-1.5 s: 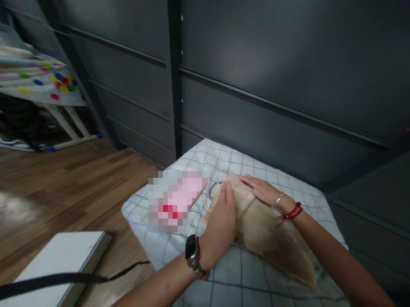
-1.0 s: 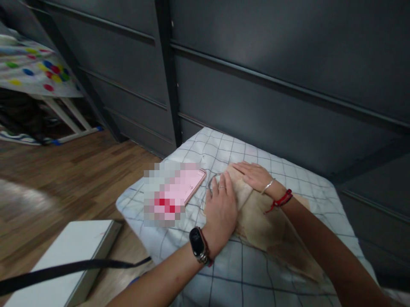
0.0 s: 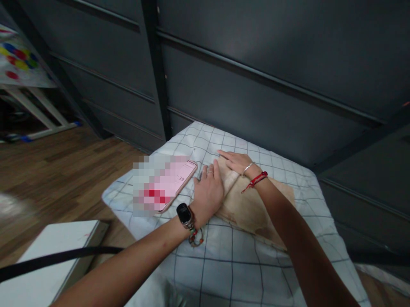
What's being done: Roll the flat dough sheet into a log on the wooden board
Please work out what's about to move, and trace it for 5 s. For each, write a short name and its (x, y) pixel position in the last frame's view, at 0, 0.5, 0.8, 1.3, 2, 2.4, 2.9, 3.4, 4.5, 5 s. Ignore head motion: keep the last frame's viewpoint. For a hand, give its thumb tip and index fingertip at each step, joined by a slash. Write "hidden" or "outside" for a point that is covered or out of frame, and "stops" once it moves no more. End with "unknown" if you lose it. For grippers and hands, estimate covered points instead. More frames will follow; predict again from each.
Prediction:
wooden rolling pin: (229, 182) (225, 182) (222, 184) (219, 174) (245, 188) (252, 187) (245, 183) (249, 196) (243, 181) (243, 189)
left hand: (216, 179)/(215, 161) (210, 175)/(211, 157) (205, 174)/(207, 156) (210, 192)/(208, 173) (224, 181)/(221, 175) (234, 202)/(240, 189) (237, 211)/(240, 198) (233, 203)/(242, 185) (238, 159)/(234, 158) (236, 177)/(236, 171)
right hand: (226, 161)/(217, 151) (221, 159)/(214, 152) (215, 156)/(207, 151) (222, 159)/(217, 155) (260, 197)/(251, 187) (277, 204)/(269, 196) (261, 198)/(257, 184) (266, 203)/(256, 189) (259, 171)/(257, 174) (257, 189)/(255, 183)

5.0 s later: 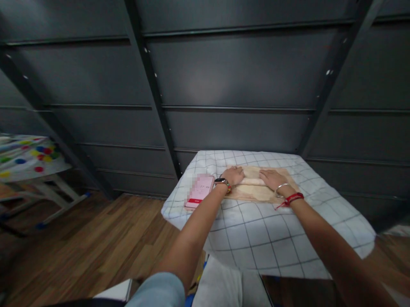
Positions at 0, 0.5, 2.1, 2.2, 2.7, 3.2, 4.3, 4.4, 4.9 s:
left hand: (243, 173)/(242, 171) (244, 174)/(242, 170) (244, 166)/(241, 165) (244, 168)/(242, 166) (245, 172)/(243, 170) (244, 160)/(242, 162) (244, 169)/(244, 169) (244, 170)/(244, 171) (244, 174)/(244, 175)

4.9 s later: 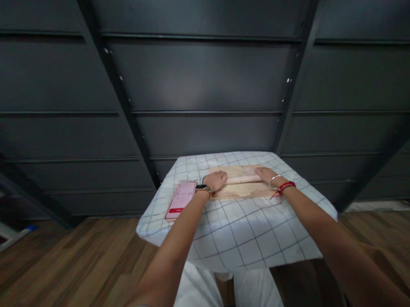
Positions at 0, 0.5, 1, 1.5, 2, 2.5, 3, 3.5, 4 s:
left hand: (226, 177)/(227, 177) (225, 180)/(225, 178) (222, 181)/(222, 181) (220, 185)/(221, 186) (224, 179)/(226, 177) (225, 178)/(226, 177) (227, 185)/(226, 177) (226, 190)/(227, 181) (226, 184)/(227, 179)
right hand: (254, 171)/(252, 172) (251, 185)/(248, 181) (253, 181)/(248, 178) (254, 186)/(248, 181) (249, 180)/(246, 176) (249, 179)/(247, 176) (249, 185)/(248, 177) (250, 193)/(248, 182) (249, 187)/(247, 179)

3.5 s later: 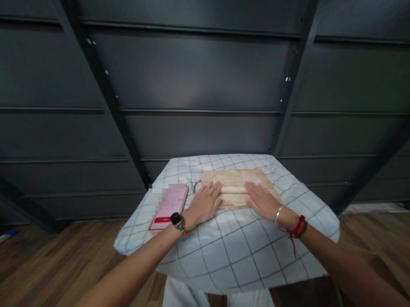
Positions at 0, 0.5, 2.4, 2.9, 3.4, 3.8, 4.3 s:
wooden rolling pin: (234, 189) (234, 187) (232, 179) (232, 183) (230, 179) (233, 186) (230, 184)
left hand: (220, 196)/(222, 185) (220, 189)/(222, 183) (221, 171)/(219, 173) (221, 180)/(219, 181) (222, 173)/(220, 176) (222, 186)/(225, 180) (219, 178)/(220, 172)
right hand: (247, 198)/(244, 186) (245, 191)/(244, 183) (239, 175)/(237, 171) (240, 188)/(238, 180) (238, 173)/(238, 175) (243, 188)/(241, 181) (241, 178)/(236, 172)

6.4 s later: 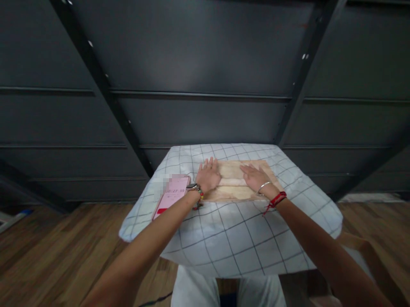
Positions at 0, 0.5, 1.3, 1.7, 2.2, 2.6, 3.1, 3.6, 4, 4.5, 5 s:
wooden rolling pin: (233, 182) (234, 184) (232, 183) (233, 185) (233, 189) (232, 186) (231, 185) (232, 190) (232, 192) (230, 185) (231, 180)
left hand: (217, 173)/(217, 160) (218, 176)/(217, 163) (219, 175)/(219, 165) (220, 177)/(220, 167) (220, 180)/(221, 171) (220, 179)/(221, 171) (220, 178)/(220, 170) (220, 179)/(221, 170) (221, 179)/(222, 170) (220, 175)/(220, 166) (219, 169)/(219, 159)
right hand: (245, 174)/(241, 167) (246, 179)/(242, 172) (246, 177)/(240, 171) (246, 178)/(240, 171) (246, 181)/(240, 174) (245, 182)/(240, 177) (244, 180)/(239, 174) (243, 182)/(238, 175) (243, 182)/(237, 175) (242, 178)/(237, 170) unknown

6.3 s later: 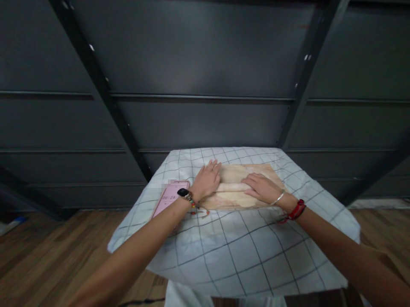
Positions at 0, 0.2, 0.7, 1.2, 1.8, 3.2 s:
wooden rolling pin: (233, 187) (232, 186) (232, 177) (230, 173) (230, 176) (233, 172)
left hand: (218, 175)/(221, 165) (219, 180)/(221, 173) (217, 166)/(218, 164) (216, 158)/(218, 155) unknown
right hand: (242, 190)/(239, 184) (244, 188)/(239, 181) (238, 171)/(235, 166) (237, 162)/(235, 156) (238, 169)/(236, 163) (239, 165)/(238, 159)

